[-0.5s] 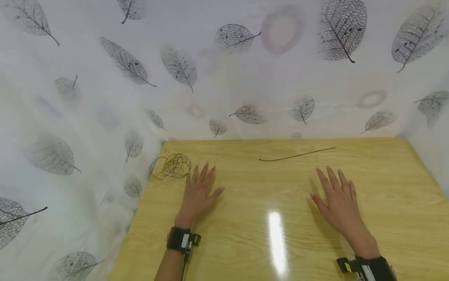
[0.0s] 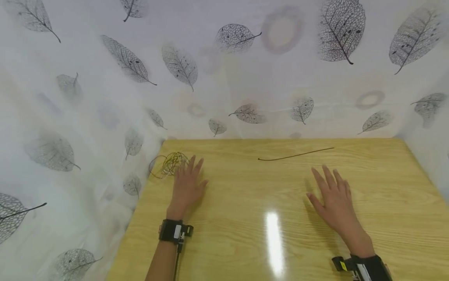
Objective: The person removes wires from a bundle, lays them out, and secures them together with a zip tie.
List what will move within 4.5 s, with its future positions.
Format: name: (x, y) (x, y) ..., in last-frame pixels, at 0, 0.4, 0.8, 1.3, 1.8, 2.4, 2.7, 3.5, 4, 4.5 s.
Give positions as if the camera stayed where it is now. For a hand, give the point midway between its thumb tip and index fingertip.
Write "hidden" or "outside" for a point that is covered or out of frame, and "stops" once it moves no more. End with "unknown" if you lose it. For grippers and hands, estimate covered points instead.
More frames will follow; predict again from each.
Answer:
tangled bundle of thin wires: (172, 164) (172, 164) (174, 159) (174, 161) (183, 168) (187, 168) (185, 168) (180, 164) stops
thin white wire: hidden hidden hidden hidden hidden hidden hidden (227, 174) (235, 172) (241, 171)
left hand: (205, 171) (194, 166) (185, 163) (195, 169) (214, 176) (213, 177) (209, 179) (193, 178) (187, 176) (186, 177)
right hand: (310, 183) (306, 182) (299, 181) (260, 187) (219, 178) (217, 178) (221, 175) (261, 173) (283, 170) (298, 170)

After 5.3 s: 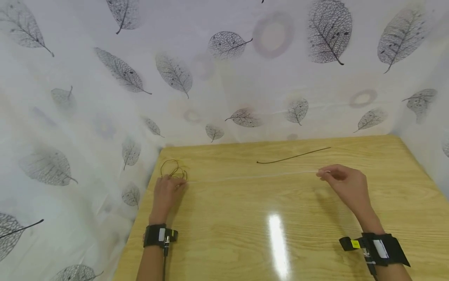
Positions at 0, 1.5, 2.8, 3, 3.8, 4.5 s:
thin white wire: (253, 177) (282, 202) (277, 201) (265, 197) stops
left hand: (186, 185) (204, 200) (212, 204) (211, 203) (189, 180) (195, 180)
right hand: (320, 173) (352, 199) (337, 206) (336, 208) (306, 184) (227, 178)

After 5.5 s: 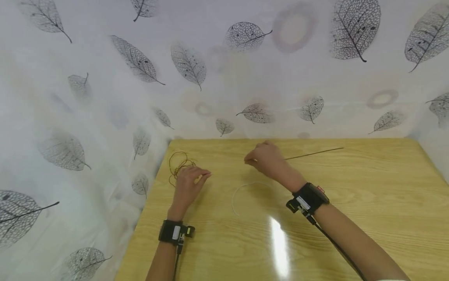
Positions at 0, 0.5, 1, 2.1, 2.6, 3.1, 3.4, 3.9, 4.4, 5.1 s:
tangled bundle of thin wires: (182, 165) (188, 166) (188, 172) stops
thin yellow wire: (228, 166) (232, 167) (230, 167) (245, 169) (258, 172) (261, 172) (260, 172) (267, 175) (272, 176) (286, 187)
left hand: (209, 176) (200, 178) (189, 178) (186, 178) (194, 178) (190, 178) (187, 179) (189, 181) (188, 180) (203, 186)
right hand: (245, 163) (262, 159) (270, 159) (304, 162) (322, 167) (331, 168) (333, 167) (347, 171) (358, 173) (373, 191)

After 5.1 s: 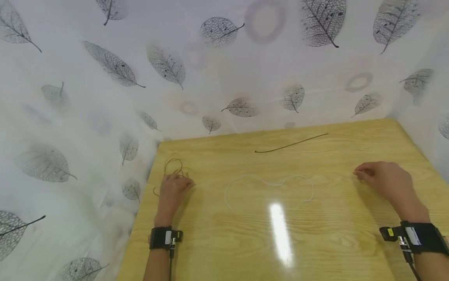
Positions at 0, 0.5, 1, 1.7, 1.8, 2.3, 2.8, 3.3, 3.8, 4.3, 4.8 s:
tangled bundle of thin wires: (174, 172) (174, 173) (174, 173) (174, 173) (174, 173) (174, 171) (174, 174) (174, 180) (174, 183) (180, 180) (184, 170)
thin dark gray wire: hidden hidden hidden hidden hidden hidden hidden hidden hidden (162, 168) (167, 153)
left hand: (193, 184) (200, 189) (200, 190) (181, 179) (180, 178) (179, 179) (173, 175) (165, 172) (164, 172) (152, 173) (139, 172)
right hand: (355, 173) (346, 179) (341, 178) (321, 166) (312, 164) (265, 168) (206, 174) (178, 173) (173, 175) (174, 166) (179, 147)

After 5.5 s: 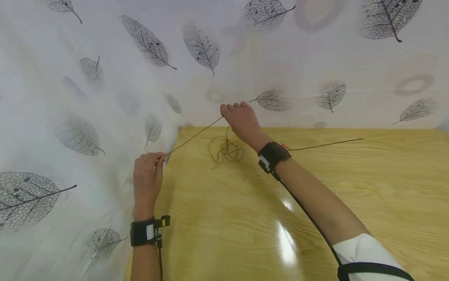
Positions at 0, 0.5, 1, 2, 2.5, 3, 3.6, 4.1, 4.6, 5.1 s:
thin dark gray wire: (207, 127) (222, 130) (266, 160) (290, 181) (291, 192) (290, 198) (287, 200) (287, 200) (285, 199) (291, 203)
left hand: (164, 157) (173, 160) (207, 171) (225, 184) (231, 186) (237, 185) (240, 185) stops
right hand: (229, 116) (258, 112) (328, 151) (359, 182) (351, 185) (340, 186) (339, 179) (339, 177) (331, 172) (325, 170)

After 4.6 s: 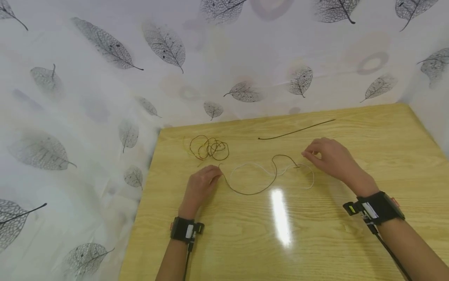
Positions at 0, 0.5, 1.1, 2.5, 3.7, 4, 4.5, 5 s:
tangled bundle of thin wires: (210, 148) (210, 148) (210, 147) (193, 152) (193, 155) (189, 158) stops
thin reddish-brown wire: hidden hidden hidden (207, 135) (249, 143) (270, 155) (274, 161) (270, 163)
left hand: (220, 176) (222, 178) (216, 157) (186, 149) (193, 164) (210, 170) (222, 178) (228, 181)
right hand: (304, 156) (299, 156) (283, 146) (227, 127) (299, 129) (326, 145) (327, 163) (321, 163)

